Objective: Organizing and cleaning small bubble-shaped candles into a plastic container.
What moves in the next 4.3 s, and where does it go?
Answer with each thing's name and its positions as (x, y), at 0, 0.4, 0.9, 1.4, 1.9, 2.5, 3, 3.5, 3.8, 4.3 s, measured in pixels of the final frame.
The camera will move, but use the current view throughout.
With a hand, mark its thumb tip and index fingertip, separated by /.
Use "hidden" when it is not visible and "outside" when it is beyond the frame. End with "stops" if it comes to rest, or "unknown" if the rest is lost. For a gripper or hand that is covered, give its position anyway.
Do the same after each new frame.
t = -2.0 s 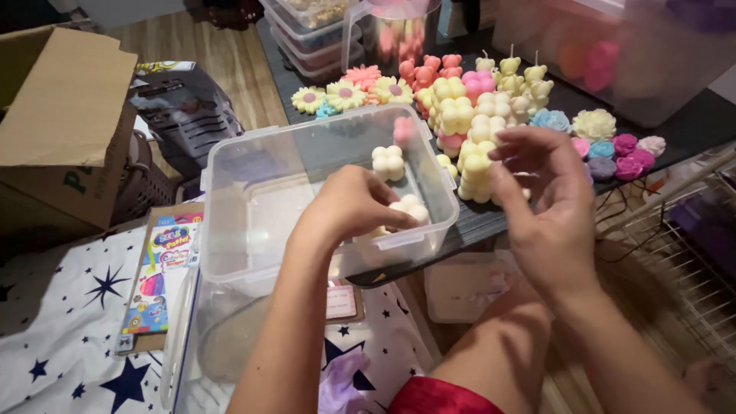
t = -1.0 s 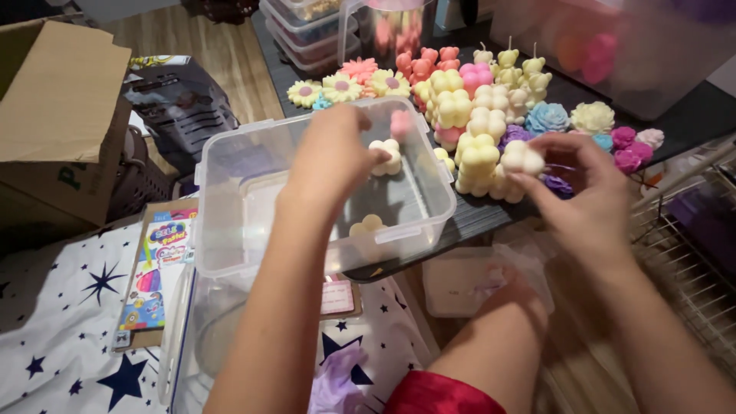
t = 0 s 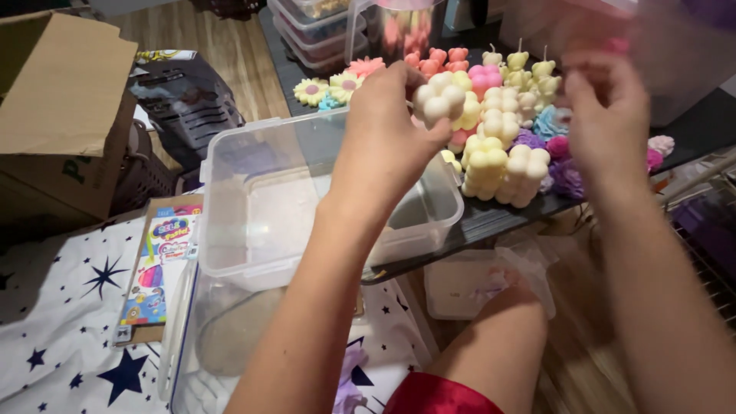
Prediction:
clear plastic container: (330, 201) (330, 201) (330, 201) (330, 201) (330, 201) (330, 201) (333, 195) (376, 196) (388, 192) (403, 182)
white bubble candle: (439, 100) (427, 78) (419, 104) stops
pale yellow bubble candle: (375, 229) (375, 229) (375, 229) (381, 223) (395, 152) (456, 125) (444, 141) (465, 127) stops
left hand: (445, 118)/(420, 89) (417, 90)/(416, 59) (397, 81)/(400, 77) (368, 237)/(373, 215) (377, 156)/(381, 142) (292, 148)/(240, 117) (241, 136)/(271, 117) (319, 99)/(349, 88) (346, 94)/(373, 83) (363, 85)/(390, 76)
right hand: (558, 78)/(563, 59) (522, 107)/(520, 98) (514, 102)/(529, 76) (457, 160)/(447, 151) (462, 159)/(466, 109) (450, 141)/(454, 105) (450, 157)/(444, 124) (509, 188)/(552, 124) (502, 195)/(553, 131) (515, 186)/(562, 114)

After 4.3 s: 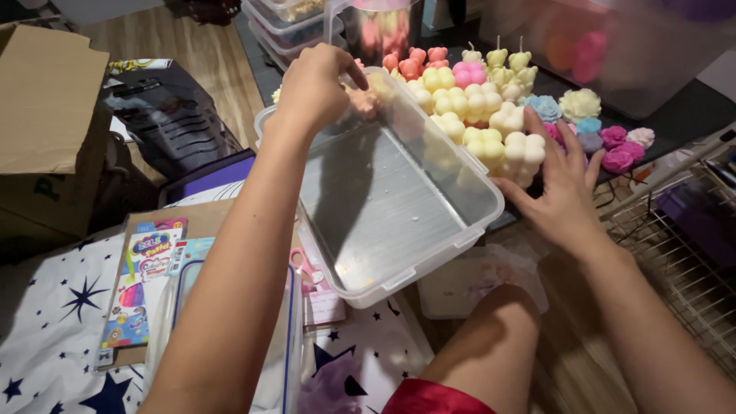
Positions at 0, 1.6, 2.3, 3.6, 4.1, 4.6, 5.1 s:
white wiping tissue: hidden hidden (441, 142) (343, 171) (336, 203) (346, 155) (373, 189)
left hand: (334, 94)/(361, 84) (353, 72)/(355, 55) (340, 96)/(330, 125) (299, 152)/(284, 115) (290, 139)/(278, 108) stops
right hand: (491, 188)/(532, 114) outside (476, 109)/(456, 101) (333, 204)/(333, 194) (345, 238)/(347, 240) (331, 185)/(326, 178) (409, 205)/(412, 200)

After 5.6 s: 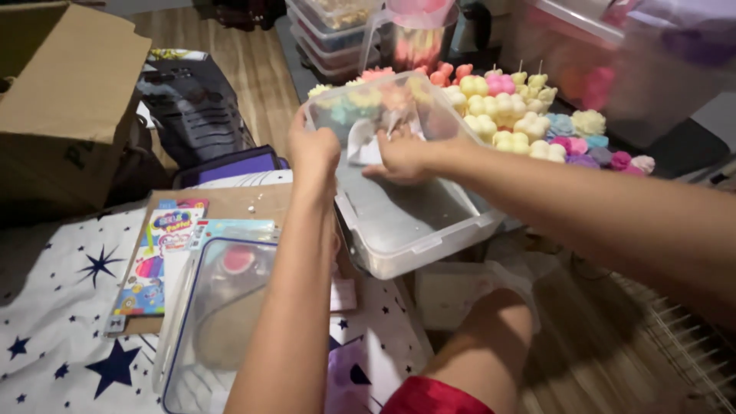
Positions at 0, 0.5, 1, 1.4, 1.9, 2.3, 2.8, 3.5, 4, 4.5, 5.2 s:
clear plastic container: (403, 176) (402, 176) (404, 176) (403, 178) (395, 200) (399, 199) (401, 196) (406, 193) stops
white wiping tissue: (374, 138) (357, 168) (378, 185) (383, 138) (424, 146) (425, 144) (432, 209) (419, 139) (368, 153) (357, 176) (371, 181)
left hand: (325, 132)/(321, 100) (325, 131)/(318, 102) (328, 130)/(327, 98) (324, 128)/(318, 98) (332, 140)/(343, 104) (334, 138)/(348, 103) (339, 124)/(347, 104) (332, 129)/(338, 95) (344, 118)/(346, 107) (344, 107)/(352, 103) (351, 109)/(353, 104)
right hand: (367, 172)/(391, 129) (368, 187)/(367, 185) (393, 229)/(383, 218) (396, 170)/(399, 164) (425, 136)/(402, 150) (454, 170)/(454, 165) (466, 253)/(472, 245) (414, 192)/(407, 152) (392, 140)/(366, 129) (359, 192)/(369, 171) (363, 175)/(370, 172)

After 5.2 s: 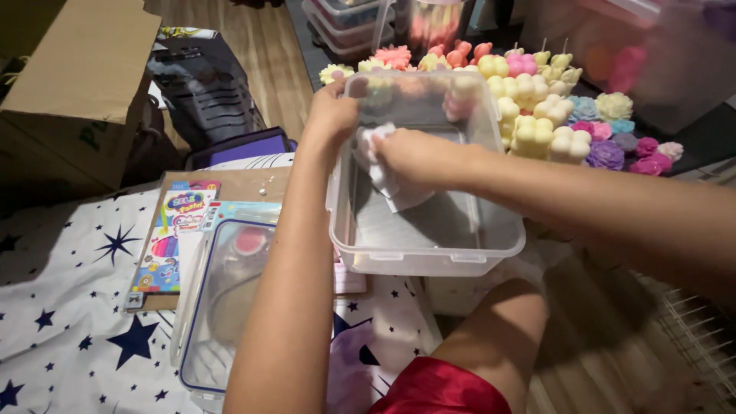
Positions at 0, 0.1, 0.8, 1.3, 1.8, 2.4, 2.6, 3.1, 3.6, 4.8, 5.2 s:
clear plastic container: (423, 176) (420, 178) (396, 186) (405, 190) (405, 186) (412, 188) (413, 185) (414, 186) (417, 186) (418, 181) (422, 177)
white wiping tissue: (385, 167) (374, 170) (396, 102) (395, 119) (471, 104) (453, 247) (401, 185) (399, 159) (388, 212) (391, 184) (386, 176)
left hand: (367, 91)/(369, 86) (367, 98)/(368, 87) (344, 117)/(367, 92) (347, 117)/(366, 92) (346, 120)/(365, 96) (347, 120)/(353, 81) (350, 115)/(364, 87) (351, 116)/(362, 87) (354, 113)/(370, 93) (359, 108)/(372, 89) (363, 95)/(369, 84)
right hand: (378, 160)/(384, 157) (385, 169)/(377, 167) (416, 126)/(379, 133) (410, 122)/(386, 128) (467, 137)/(471, 135) (493, 238)/(488, 237) (429, 166)/(393, 168) (357, 202)/(370, 175) (380, 230)/(358, 204) (374, 234)/(369, 216) (383, 209)/(366, 177)

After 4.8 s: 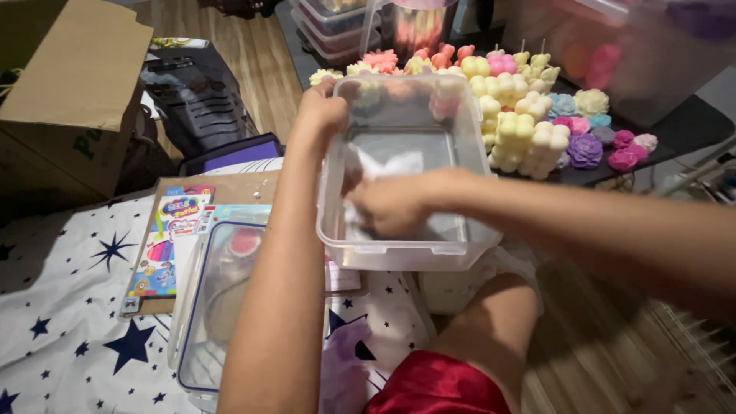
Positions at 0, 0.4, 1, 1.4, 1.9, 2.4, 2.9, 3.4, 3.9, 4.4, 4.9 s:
clear plastic container: (406, 176) (410, 171) (415, 155) (412, 158) (416, 157) (414, 164) (418, 158) (418, 165) (401, 177) (366, 197) (346, 185)
white wiping tissue: (379, 178) (374, 170) (394, 135) (417, 172) (346, 100) (370, 252) (378, 155) (412, 220) (370, 198) (361, 205) (337, 163)
left hand: (346, 107)/(358, 89) (350, 94)/(355, 84) (332, 82)/(346, 32) (327, 83)/(336, 40) (334, 44)/(340, 28) (349, 29)/(354, 19) (371, 44)/(377, 22) (366, 61)/(380, 33) (367, 66)/(383, 46) (317, 96)/(324, 84) (249, 197)/(241, 193)
right hand: (365, 226)/(360, 211) (373, 203)/(355, 173) (419, 168)/(381, 130) (448, 141)/(426, 141) (343, 92)/(312, 94) (365, 272)/(360, 274) (387, 146)/(385, 153) (432, 266)/(412, 266) (393, 201)/(372, 190) (368, 195)/(362, 191) (352, 135)/(355, 141)

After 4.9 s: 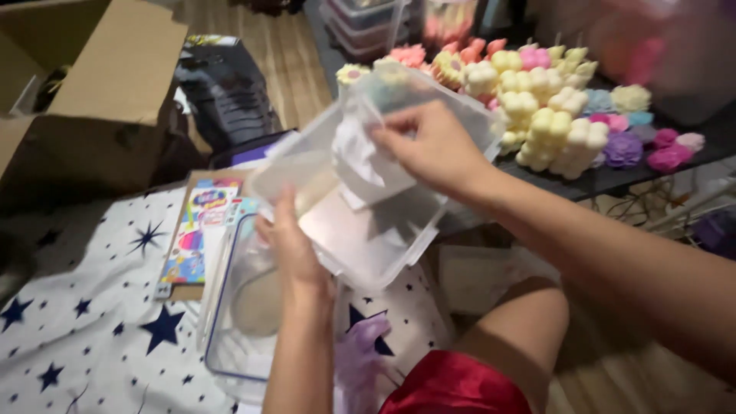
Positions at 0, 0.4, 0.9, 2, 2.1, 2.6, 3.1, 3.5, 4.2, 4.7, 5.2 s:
clear plastic container: (374, 178) (358, 137) (381, 125) outside outside outside outside outside outside outside outside
white wiping tissue: (366, 155) (356, 108) (345, 156) (668, 181) (734, 197) outside outside outside outside outside outside
left hand: (280, 186)/(271, 183) (235, 179)/(227, 181) (243, 162)/(248, 140) (647, 79)/(579, 31) outside/(654, 43) outside (720, 266)/(681, 208) (623, 203)/(600, 211) (631, 204)/(611, 221) outside (682, 229)/(641, 201)
right hand: (383, 127)/(385, 134) (326, 157)/(284, 127) (356, 152)/(324, 135) (625, 248)/(605, 229) (680, 252)/(662, 237) outside outside outside outside outside outside

